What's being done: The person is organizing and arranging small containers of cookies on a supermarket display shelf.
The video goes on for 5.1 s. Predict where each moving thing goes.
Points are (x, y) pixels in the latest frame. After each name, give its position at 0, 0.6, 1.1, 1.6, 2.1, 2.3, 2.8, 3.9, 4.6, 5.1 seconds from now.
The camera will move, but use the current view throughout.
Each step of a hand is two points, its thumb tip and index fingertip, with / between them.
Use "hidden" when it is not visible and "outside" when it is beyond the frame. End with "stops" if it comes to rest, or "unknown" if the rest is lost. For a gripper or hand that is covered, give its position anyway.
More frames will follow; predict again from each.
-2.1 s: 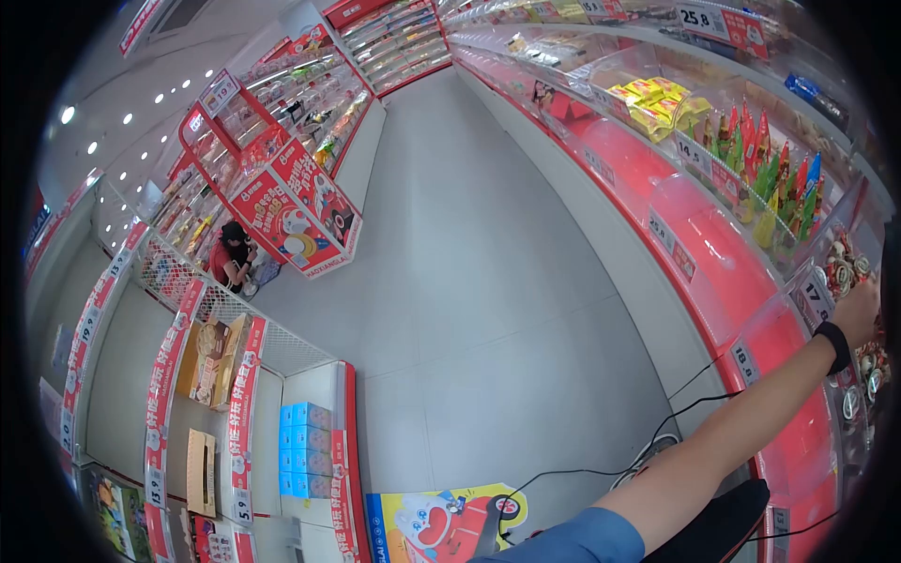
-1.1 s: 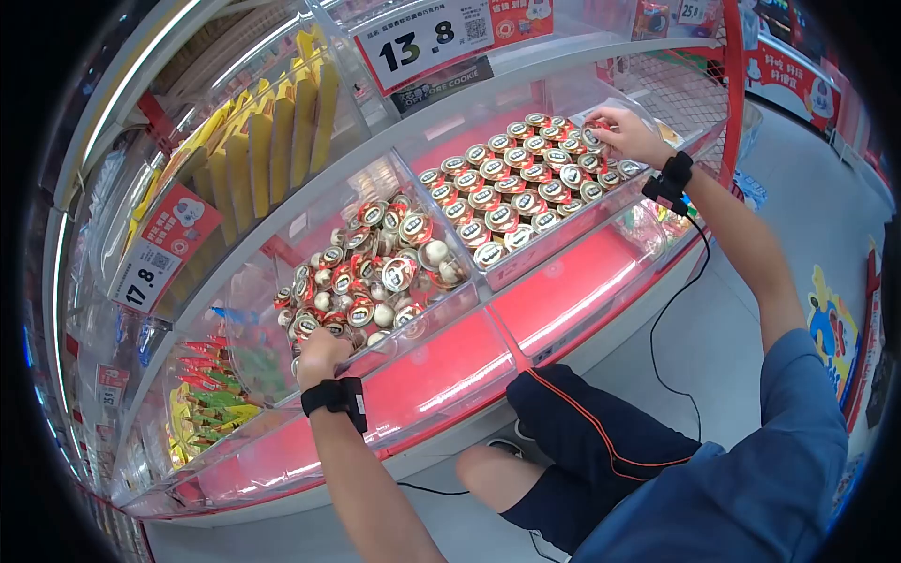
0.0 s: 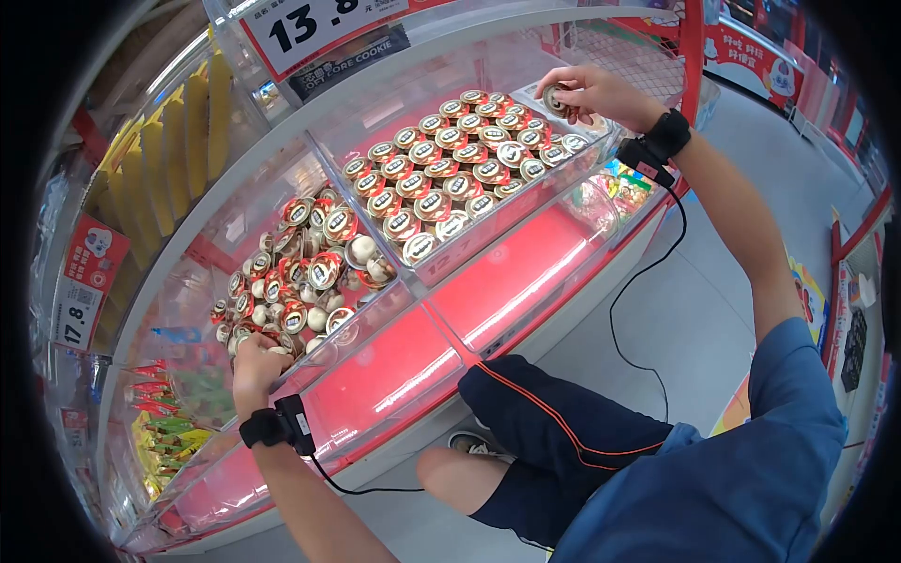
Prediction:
small cookie cup with gold and red lid: (558, 100) (530, 112) (524, 103) (525, 108) (551, 109) (545, 113) (545, 108) (535, 118) (542, 124) (542, 123)
right hand: (557, 97)/(542, 98) (531, 113)/(521, 116) (526, 92)/(510, 96) (522, 111)/(519, 108) (544, 125)/(540, 107) (546, 132)/(540, 112) (545, 136)/(550, 122) (553, 130)/(539, 122) stops

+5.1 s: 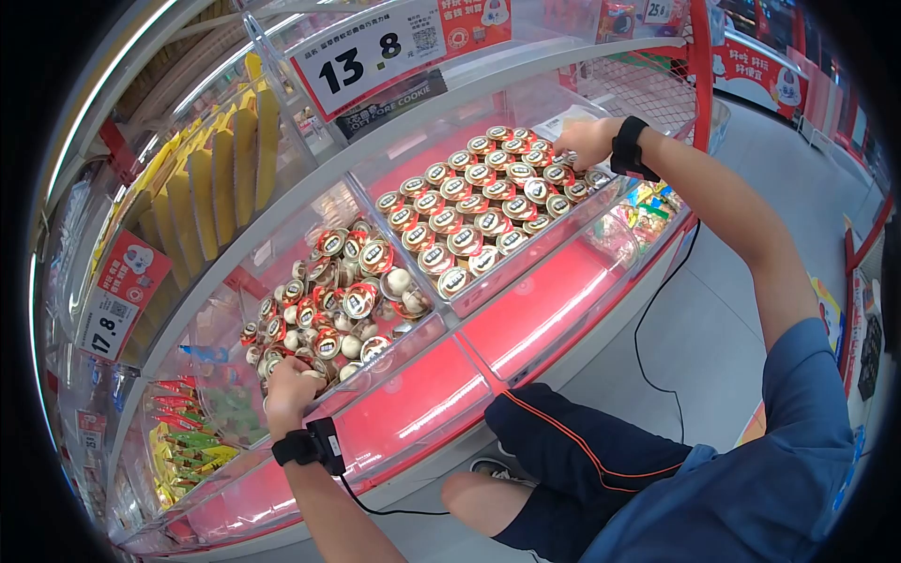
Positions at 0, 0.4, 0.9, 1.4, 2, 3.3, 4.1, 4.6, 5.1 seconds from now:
small cookie cup with gold and red lid: hidden hidden hidden hidden hidden (253, 348) (329, 321) (540, 136) (571, 130)
left hand: (320, 387)/(305, 375) (321, 386)/(305, 375) (320, 387)/(305, 375) (322, 387)/(305, 375) (322, 388)/(305, 375) (256, 346)/(262, 339) (274, 350)/(274, 346) (276, 353)/(276, 346) (290, 355)/(289, 348)
right hand: (579, 168)/(559, 155) (582, 173)/(563, 158) (581, 174)/(561, 154) (580, 176)/(568, 158) (580, 178)/(572, 158) (292, 356)/(260, 350) (331, 313)/(313, 305) (542, 121)/(519, 127) (567, 137)/(561, 128)

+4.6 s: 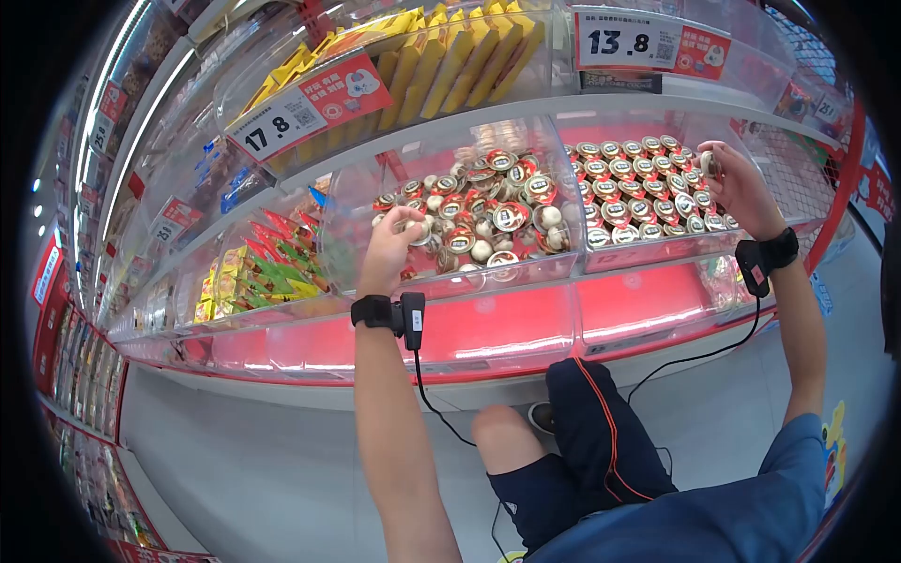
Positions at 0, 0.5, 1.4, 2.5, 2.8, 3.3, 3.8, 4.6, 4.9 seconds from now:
small cookie cup with gold and red lid: (711, 163) (731, 172) (726, 185) (706, 172) (707, 175) hidden hidden hidden hidden
small cookie cup with gold and red lid: (417, 231) (416, 233) (422, 233) (425, 238) (425, 236) (423, 234) (429, 220) (434, 210) (446, 205)
left hand: (419, 224)/(421, 219) (428, 232)/(429, 227) (430, 237)/(430, 232) (432, 239)/(431, 233) (433, 239)/(434, 234) (434, 240)/(433, 235) (428, 234)/(431, 216) (433, 225)/(420, 208) (434, 227)/(414, 204)
right hand: (718, 153)/(699, 148) (727, 175)/(725, 166) (718, 194)/(719, 171) (712, 187)/(709, 170) (706, 176)/(699, 165) (710, 171)/(706, 165) (598, 210)/(585, 196) (435, 219)/(425, 207) (459, 211)/(454, 192)

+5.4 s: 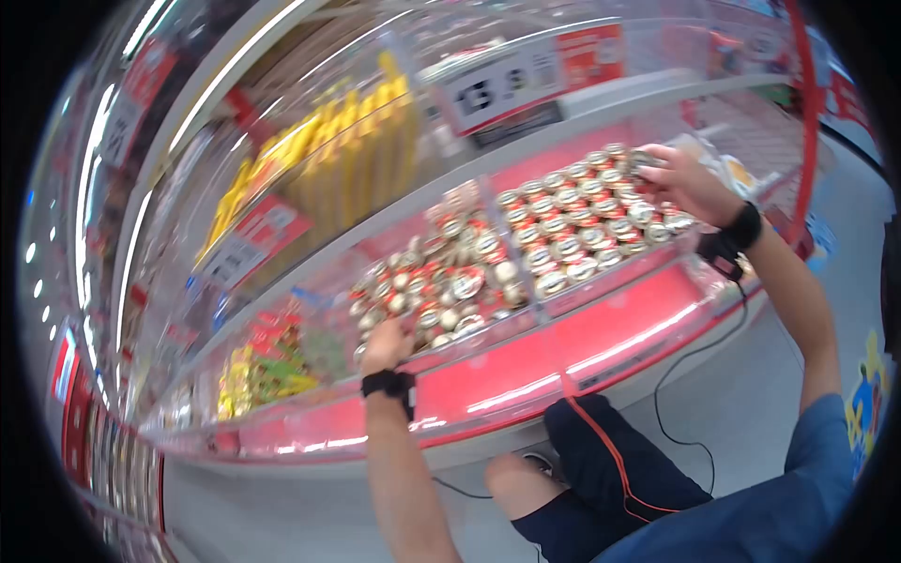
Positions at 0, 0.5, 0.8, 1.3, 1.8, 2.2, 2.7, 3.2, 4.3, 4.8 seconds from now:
small cookie cup with gold and red lid: (643, 166) (660, 146) (660, 130) (635, 127) (627, 129) (634, 136) (633, 144) (638, 146) (638, 154) (640, 154)
right hand: (643, 169)/(628, 166) (669, 147)/(656, 142) (659, 121)/(649, 122) (634, 127)/(624, 127) (614, 142)/(624, 137) (628, 153)/(637, 138) (629, 157)/(635, 142) (633, 154)/(637, 146) (644, 154)/(636, 149) (654, 155)/(636, 150)

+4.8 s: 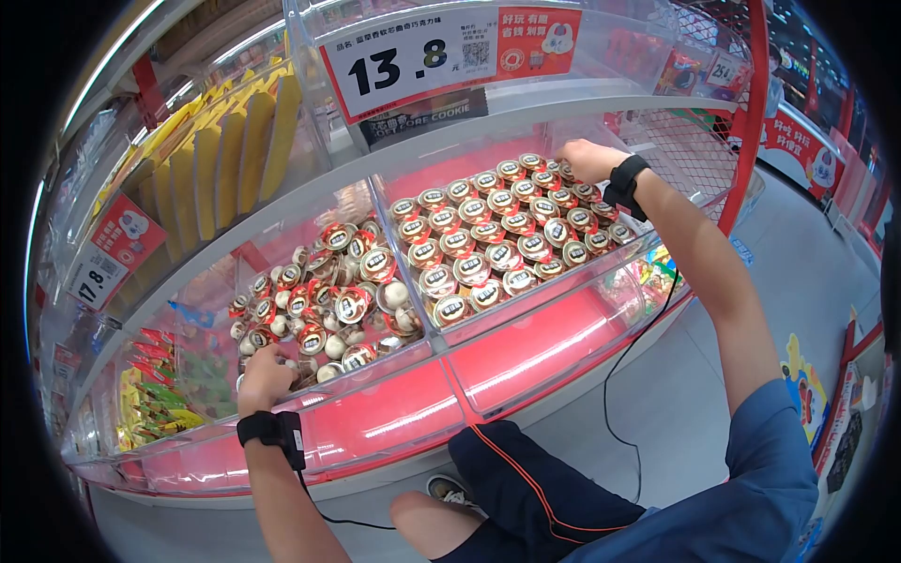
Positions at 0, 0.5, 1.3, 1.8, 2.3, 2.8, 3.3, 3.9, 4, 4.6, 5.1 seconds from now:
small cookie cup with gold and red lid: hidden hidden (259, 342) (260, 304) (505, 185) (556, 133) (541, 137) (546, 145) (548, 144) (546, 147) (546, 154)
small cookie cup with gold and red lid: hidden hidden hidden (256, 358) (262, 345) (258, 338) (258, 338) stops
left hand: (297, 376)/(284, 359) (295, 369)/(280, 354) (267, 335)/(269, 328) (244, 321)/(265, 336) (278, 338)/(273, 350) (275, 339)/(269, 351) (275, 338)/(269, 351) (278, 342)/(271, 353) (279, 342)/(272, 354) (281, 340)/(273, 354) (274, 345)/(267, 356)
right hand: (577, 169)/(557, 161) (563, 161)/(550, 155) (279, 359)/(265, 334) (265, 317)/(270, 322) (515, 195)/(498, 184) (548, 129)/(547, 135) (536, 141)/(546, 126) (542, 151)/(550, 143) (542, 151)/(552, 144) (549, 157)/(544, 148) (543, 152)/(534, 138)

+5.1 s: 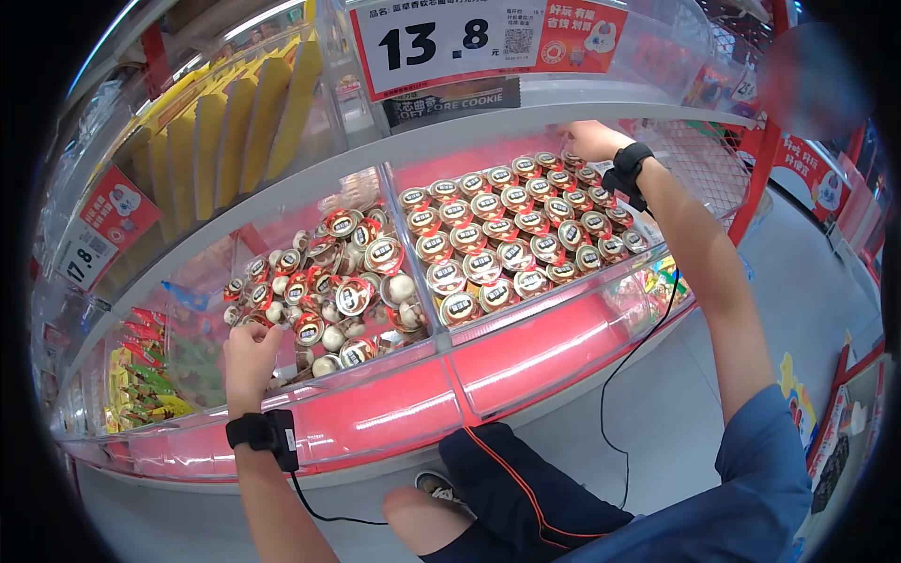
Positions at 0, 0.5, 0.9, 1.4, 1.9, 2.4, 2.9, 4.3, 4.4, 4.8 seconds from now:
small cookie cup with gold and red lid: (256, 328) (269, 392) (307, 499) (416, 518) (472, 310) (477, 258) (483, 247) hidden hidden hidden
left hand: (275, 329)/(267, 341) (241, 340)/(231, 337) (352, 484)/(339, 505) (459, 528)/(470, 538) (402, 405)/(391, 358) (330, 359)/(302, 337) (315, 359)/(296, 332) unknown
right hand: (568, 150)/(559, 135) (558, 227)/(545, 201) (590, 256)/(559, 235) (418, 488)/(394, 505) (478, 329)/(455, 290) (475, 256)/(464, 242) (481, 245)/(468, 234) unknown

